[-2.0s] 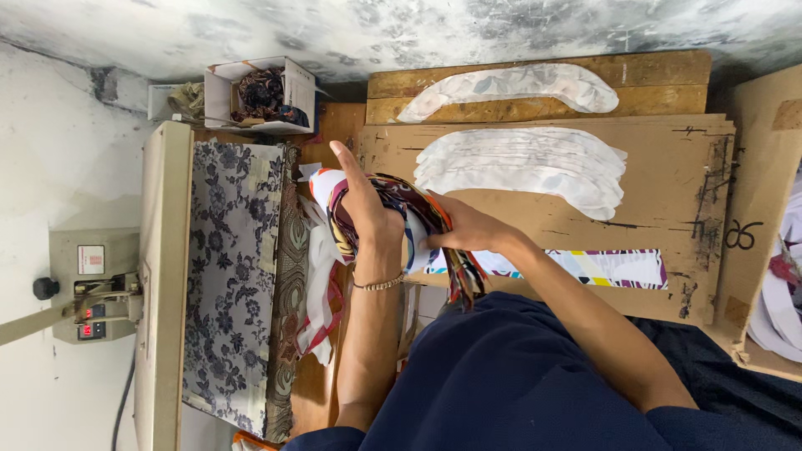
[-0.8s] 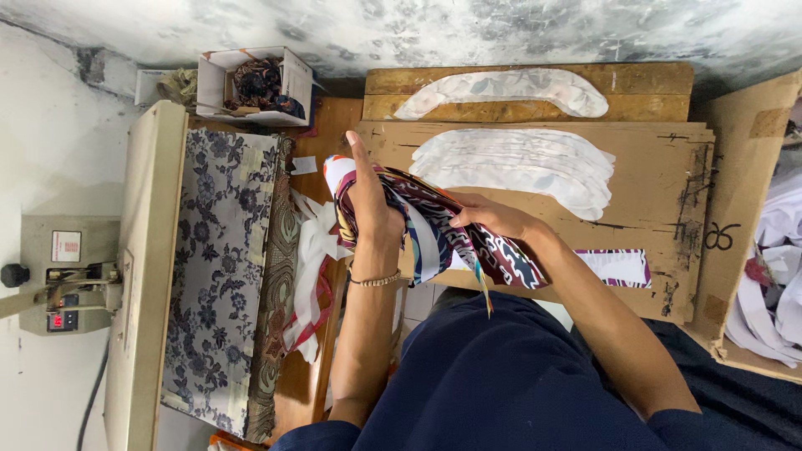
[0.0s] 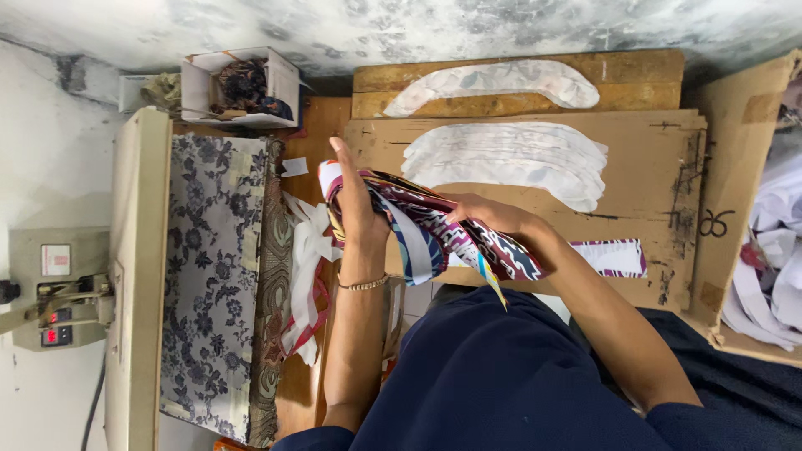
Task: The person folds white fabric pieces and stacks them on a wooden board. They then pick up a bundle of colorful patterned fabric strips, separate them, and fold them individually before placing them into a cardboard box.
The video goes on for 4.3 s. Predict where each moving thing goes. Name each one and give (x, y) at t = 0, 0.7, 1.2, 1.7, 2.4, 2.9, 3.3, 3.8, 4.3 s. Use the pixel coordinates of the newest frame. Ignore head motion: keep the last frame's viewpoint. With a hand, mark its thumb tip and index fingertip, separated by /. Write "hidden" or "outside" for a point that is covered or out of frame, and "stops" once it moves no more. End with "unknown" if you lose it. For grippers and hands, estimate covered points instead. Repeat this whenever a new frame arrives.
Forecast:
bundle of colorful patterned fabric strips: (424, 210) (426, 224) (419, 227) (428, 229) (431, 232) (445, 238) (453, 241) stops
blue patterned fabric strips with white lining: (415, 244) (406, 247) (388, 243) (388, 244) (390, 242) (405, 249) stops
left hand: (333, 143)/(360, 138) (332, 163)/(361, 168) (327, 174)/(347, 172) (327, 169)/(337, 159) (327, 162)/(352, 165) (353, 162)/(379, 172) (361, 157)/(386, 173) (362, 158)/(390, 180) (358, 161)/(389, 183)
right hand: (449, 216)/(420, 206) (442, 218)/(426, 227) (440, 223)/(420, 232) (449, 227)/(432, 237) (453, 240)/(437, 240) (470, 250)/(459, 242) (475, 265)/(457, 246) (471, 282)/(455, 247) (473, 281)/(453, 247)

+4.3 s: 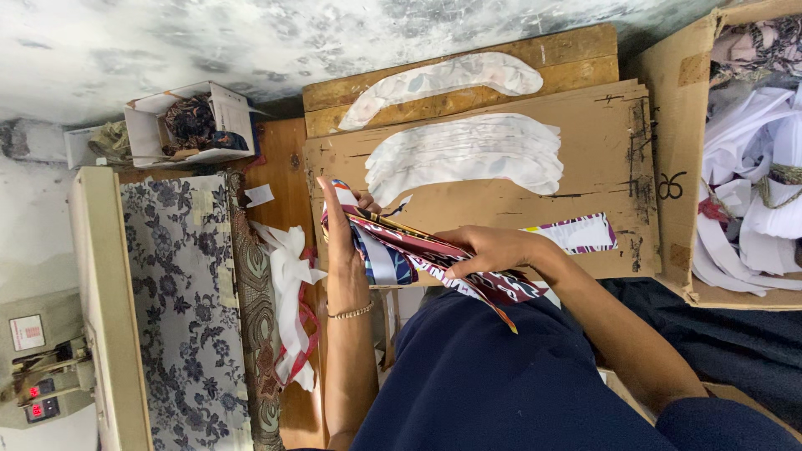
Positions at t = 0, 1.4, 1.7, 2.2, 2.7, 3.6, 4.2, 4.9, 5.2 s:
bundle of colorful patterned fabric strips: (424, 248) (417, 253) (416, 253) (415, 254) (421, 252) (412, 246) (370, 229) (366, 218) (383, 161)
blue patterned fabric strips with white lining: (381, 259) (386, 263) (387, 264) (387, 263) (389, 263) (390, 256) (385, 260) (359, 243) (310, 251)
left hand: (318, 181)/(352, 197) (322, 189)/(356, 199) (319, 190)/(355, 199) (321, 191)/(357, 201) (328, 187)/(359, 198) (335, 194)/(365, 189) (363, 239)/(361, 195) (348, 251)/(361, 233) (289, 258)/(313, 230)
right hand: (446, 281)/(425, 250) (442, 247)/(433, 262) (438, 253)/(427, 264) (430, 259)/(423, 267) (446, 252)/(438, 249) (435, 274)/(418, 237) (391, 250)/(372, 205) (364, 227)/(367, 232) (400, 178)/(415, 202)

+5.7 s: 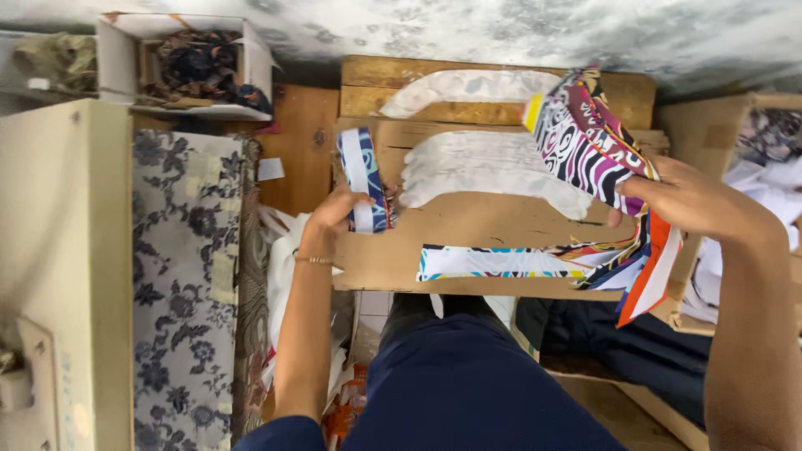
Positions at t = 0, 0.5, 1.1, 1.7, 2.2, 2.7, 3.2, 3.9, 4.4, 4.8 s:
bundle of colorful patterned fabric strips: (604, 163) (589, 187) (588, 183) (568, 246) (569, 212) (551, 197) (562, 196) (565, 194) (566, 181) (579, 189)
blue patterned fabric strips with white lining: (363, 182) (382, 181) (381, 184) (370, 186) stops
left hand: (371, 204)/(385, 185) (382, 200)/(370, 190) (383, 219)/(354, 207) (543, 219)/(556, 207) (515, 202)/(509, 194) (500, 191)/(482, 183) (502, 186)/(483, 183) (485, 180)/(465, 170) (576, 214)/(573, 187) (544, 194)/(540, 175)
right hand: (622, 185)/(617, 198) (623, 212)/(624, 205) (628, 209)/(621, 194) (606, 296)/(589, 248) (670, 265)/(665, 219) (643, 231)/(646, 192) (649, 236)/(652, 193) (584, 227)/(589, 185) (560, 184)/(561, 171) (591, 196)/(593, 186)

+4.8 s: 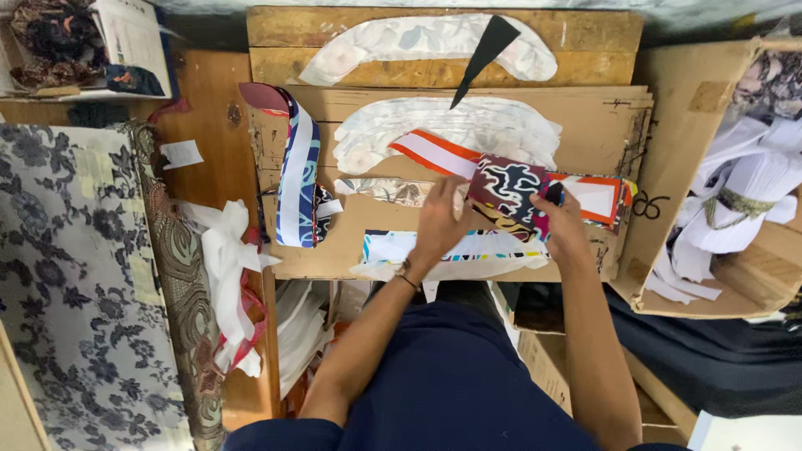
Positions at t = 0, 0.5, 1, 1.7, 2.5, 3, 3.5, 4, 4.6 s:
bundle of colorful patterned fabric strips: (514, 194) (486, 186) (477, 189) (530, 202) (519, 205) (481, 201) (452, 195) (446, 194) (444, 196)
left hand: (469, 204)/(464, 180) (431, 230)/(418, 199) (471, 202)/(448, 168) (413, 178)/(405, 169) (406, 185)/(400, 186) (411, 193)/(399, 181) (421, 211)/(422, 190) stops
right hand: (531, 198)/(536, 185) (485, 183)/(498, 166) (481, 176)/(475, 179) (568, 195)/(563, 190) (551, 196)/(551, 192) (487, 209)/(472, 187) (431, 183)/(436, 181) (440, 180)/(441, 178) (438, 182)/(440, 179)

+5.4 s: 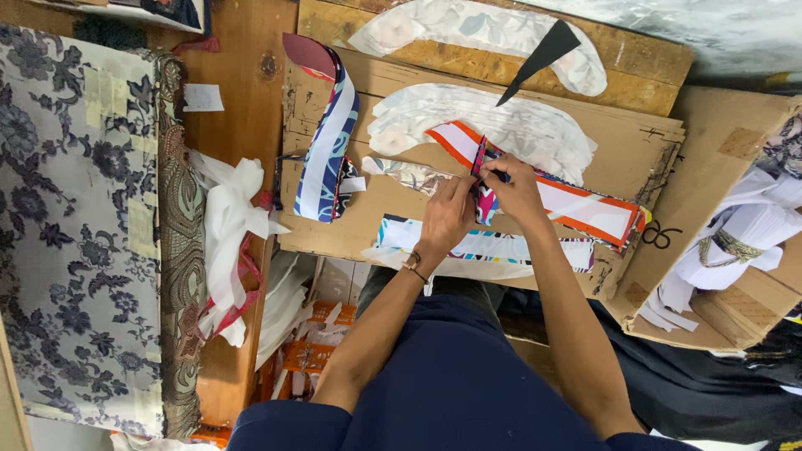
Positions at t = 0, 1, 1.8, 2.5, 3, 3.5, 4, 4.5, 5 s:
bundle of colorful patterned fabric strips: (493, 185) (546, 204) (791, 350) (475, 261) (474, 256) (471, 252) (474, 249) (482, 249) (564, 228)
turquoise, yellow and purple strip with white lining: (486, 247) (486, 247) (486, 247) hidden hidden hidden hidden hidden (539, 243)
left hand: (468, 195)/(474, 178) (532, 231)/(540, 169) (788, 379)/outside (395, 245)/(381, 233) (399, 239)/(377, 234) (399, 232)/(368, 230) (403, 226)/(390, 227) (438, 222)/(420, 214) (491, 223)/(467, 214)
right hand: (483, 174)/(481, 170) (552, 198)/(552, 200) (675, 276)/(726, 270) (531, 285)/(535, 249) (528, 276)/(532, 243) (522, 278)/(528, 241) (521, 277)/(524, 237) (475, 282)/(506, 204) (551, 220)/(572, 186)

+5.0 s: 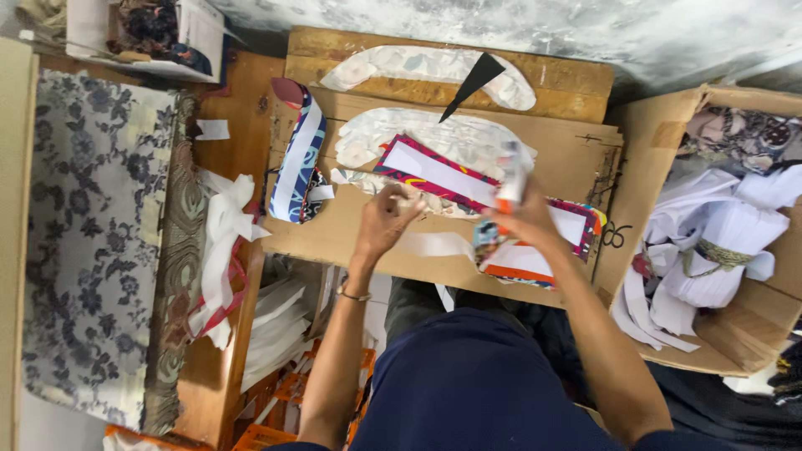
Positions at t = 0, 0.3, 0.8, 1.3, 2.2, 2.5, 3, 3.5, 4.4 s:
bundle of colorful patterned fabric strips: (504, 219) (750, 261) (560, 206) (462, 208) (469, 200) (467, 198) (473, 194) (505, 197) (460, 197)
blue patterned fabric strips with white lining: (298, 153) (298, 153) (298, 153) (298, 153) (298, 153) (298, 153) (298, 153) (295, 145) (266, 167)
turquoise, yellow and purple strip with white lining: (486, 238) (628, 268) hidden hidden hidden hidden hidden hidden hidden
left hand: (422, 207)/(405, 203) (373, 198)/(348, 196) (471, 270)/(450, 202) (432, 189)/(439, 177) (406, 172)/(382, 157) (412, 172)/(401, 153) (467, 216)/(461, 197) (306, 133)/(265, 120) (255, 155)/(261, 150)
right hand: (489, 212)/(507, 181) (702, 257)/(704, 248) (547, 256)/(564, 198) (498, 264)/(524, 200) (514, 245)/(532, 196) (508, 244)/(528, 198) (465, 191)/(486, 164) (476, 201)/(493, 182) (391, 190)/(409, 147)

